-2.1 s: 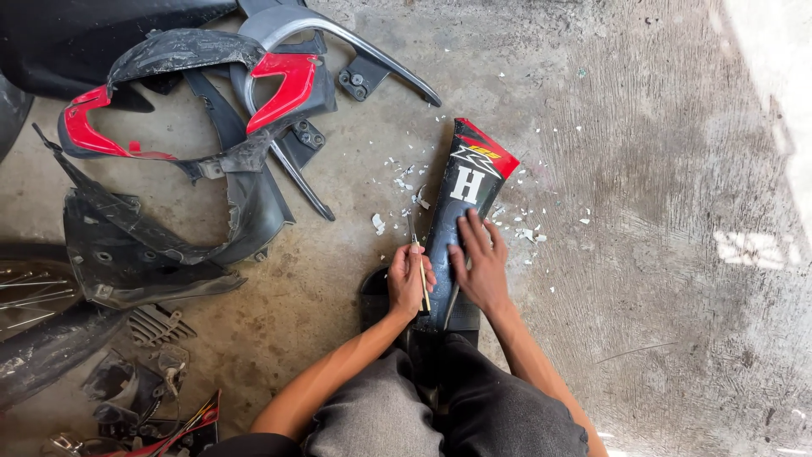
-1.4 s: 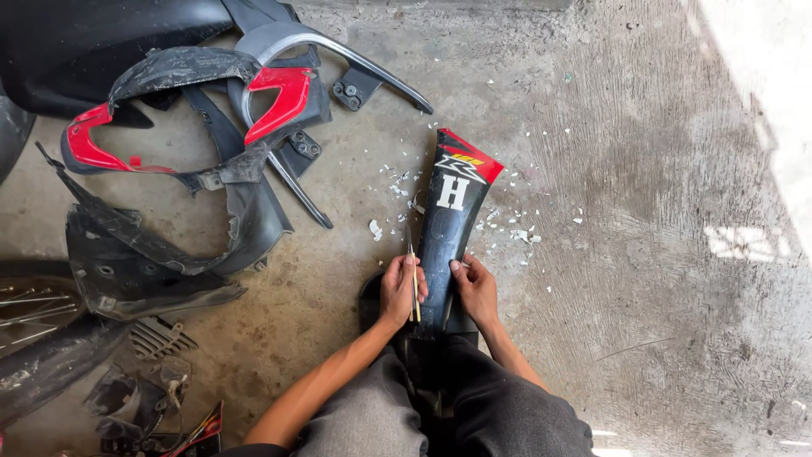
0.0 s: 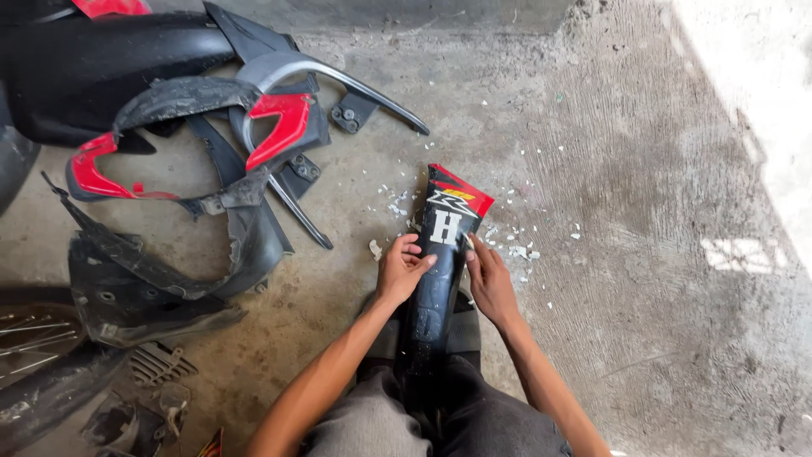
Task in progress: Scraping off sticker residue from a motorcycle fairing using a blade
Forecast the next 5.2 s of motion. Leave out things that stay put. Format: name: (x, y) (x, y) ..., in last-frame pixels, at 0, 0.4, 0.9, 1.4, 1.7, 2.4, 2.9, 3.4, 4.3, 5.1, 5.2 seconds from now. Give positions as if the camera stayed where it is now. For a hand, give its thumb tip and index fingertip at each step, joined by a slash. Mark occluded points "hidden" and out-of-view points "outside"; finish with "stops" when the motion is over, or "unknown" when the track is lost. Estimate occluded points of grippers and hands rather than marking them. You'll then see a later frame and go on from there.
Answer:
yellow utility knife: (469, 246) (454, 253) (450, 248) (449, 246) (448, 246) (446, 250) (445, 250) (444, 251) (456, 249) stops
left hand: (434, 259)/(416, 239) (445, 253)/(417, 226) (445, 247)/(422, 229) (448, 245)/(425, 230) (445, 244)/(426, 232) (443, 242)/(427, 231) (445, 240)/(429, 230) (444, 239)/(428, 229) (449, 246)/(428, 233) stops
right hand: (469, 255)/(466, 238) (454, 260)/(450, 249) (453, 256)/(450, 251) (454, 256)/(449, 252) (452, 256)/(448, 252) (445, 259)/(446, 255) (442, 259)/(443, 257) (438, 260)/(440, 257) (456, 257)/(455, 251) stops

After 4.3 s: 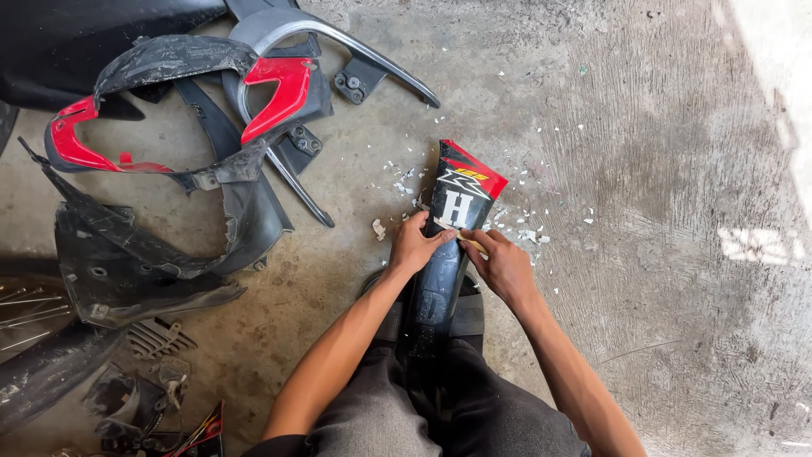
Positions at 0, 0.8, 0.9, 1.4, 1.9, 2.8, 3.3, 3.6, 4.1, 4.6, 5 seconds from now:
left hand: (458, 233)/(436, 216) (459, 232)/(435, 215) (459, 233)/(435, 217) (457, 231)/(439, 217) (458, 231)/(437, 218) (456, 232)/(432, 216) (442, 217)/(435, 220) (446, 218)/(439, 218) (445, 211)/(444, 214) (446, 220)/(439, 219) (450, 218)/(444, 219)

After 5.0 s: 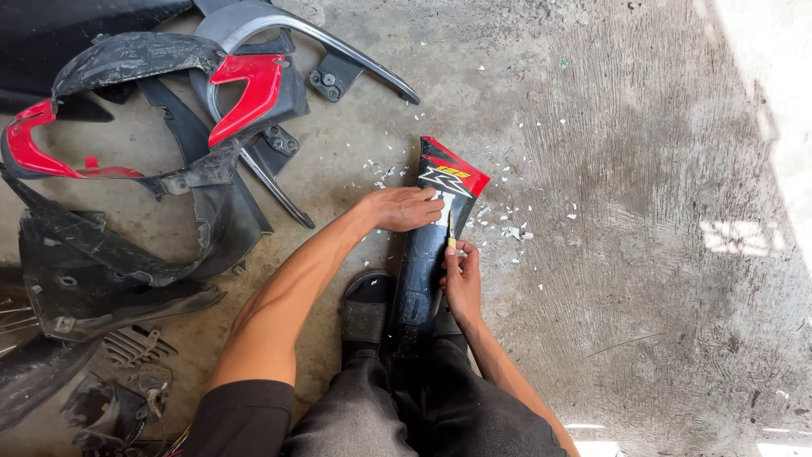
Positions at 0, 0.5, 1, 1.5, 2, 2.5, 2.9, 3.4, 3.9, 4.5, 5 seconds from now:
yellow utility knife: (452, 244) (450, 243) (406, 259) (411, 261) (413, 261) (412, 261) (412, 262) stops
left hand: (432, 213)/(426, 215) (405, 192)/(410, 190) (393, 237)/(400, 242) (406, 242)/(411, 246) (411, 243)/(414, 248) (408, 244)/(411, 248) (409, 244)/(412, 248) (408, 245)/(412, 249) (409, 246)/(412, 251) (412, 249)/(414, 254) (414, 255)/(416, 259)
right hand: (451, 250)/(453, 246) (454, 251)/(451, 244) (418, 219)/(432, 216) (425, 215)/(431, 217) (428, 216)/(431, 218) (451, 213)/(447, 212) (424, 212)/(432, 217) (429, 211)/(435, 216) (447, 209)/(447, 210) (428, 210)/(433, 214) (432, 208)/(437, 213)

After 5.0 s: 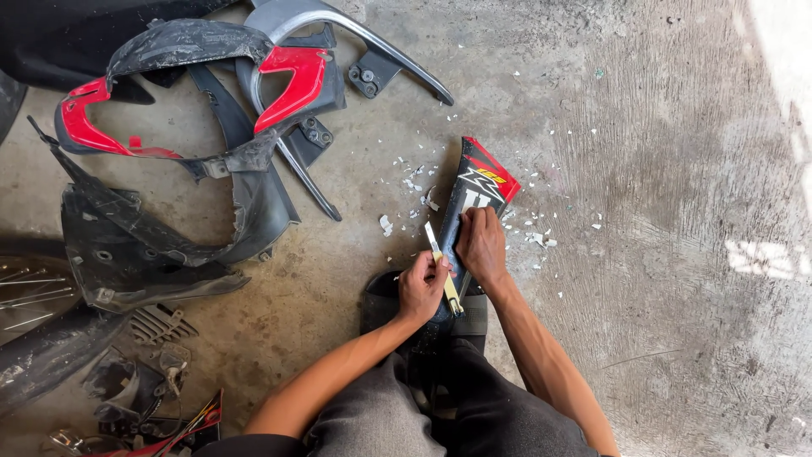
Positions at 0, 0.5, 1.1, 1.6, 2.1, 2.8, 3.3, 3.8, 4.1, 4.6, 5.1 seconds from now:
yellow utility knife: (444, 270) (441, 251) (449, 279) stops
left hand: (443, 259)/(444, 263) (447, 254)/(446, 250) (456, 280)/(470, 259) (451, 280)/(468, 271) (451, 281)/(468, 272) (449, 281)/(466, 272) (451, 280)/(467, 271) (445, 282)/(465, 272) stops
right hand: (462, 214)/(467, 218) (487, 208)/(478, 214) (462, 225)/(471, 216) (465, 219)/(470, 220) (468, 217)/(471, 218) (466, 224)/(471, 228) (466, 228)/(469, 222) (482, 221)/(479, 215) (464, 224)/(466, 222) (465, 217)/(468, 219) (488, 205)/(481, 213)

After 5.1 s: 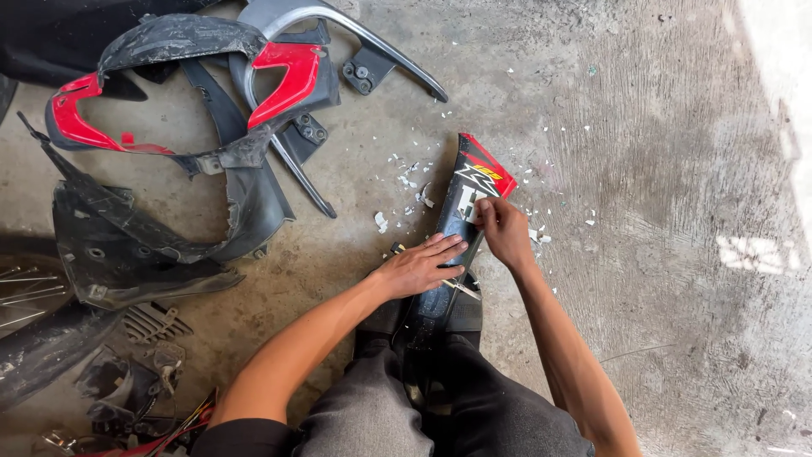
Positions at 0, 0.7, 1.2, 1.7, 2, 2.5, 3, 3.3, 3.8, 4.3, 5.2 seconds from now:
yellow utility knife: (443, 279) (449, 234) (478, 244) (482, 240) (482, 239) (480, 238) (481, 238) (481, 236) (489, 232) (509, 239) (489, 239)
left hand: (441, 280)/(460, 268) (462, 232)/(465, 241) (474, 241)/(438, 191) (473, 232)/(443, 189) (474, 231)/(444, 189) (476, 229)/(444, 189) (475, 228)/(444, 189) (478, 226)/(444, 190) (477, 229)/(444, 190) (456, 219)/(450, 217) (461, 209)/(452, 209)
right hand: (484, 202)/(477, 211) (443, 268)/(456, 251) (484, 254)/(479, 236) (485, 248)/(478, 230) (484, 247)/(478, 229) (483, 245)/(478, 227) (483, 243)/(478, 225) (484, 242)/(478, 227) (491, 239)/(497, 230) (519, 239)/(495, 248) (490, 242)/(471, 241)

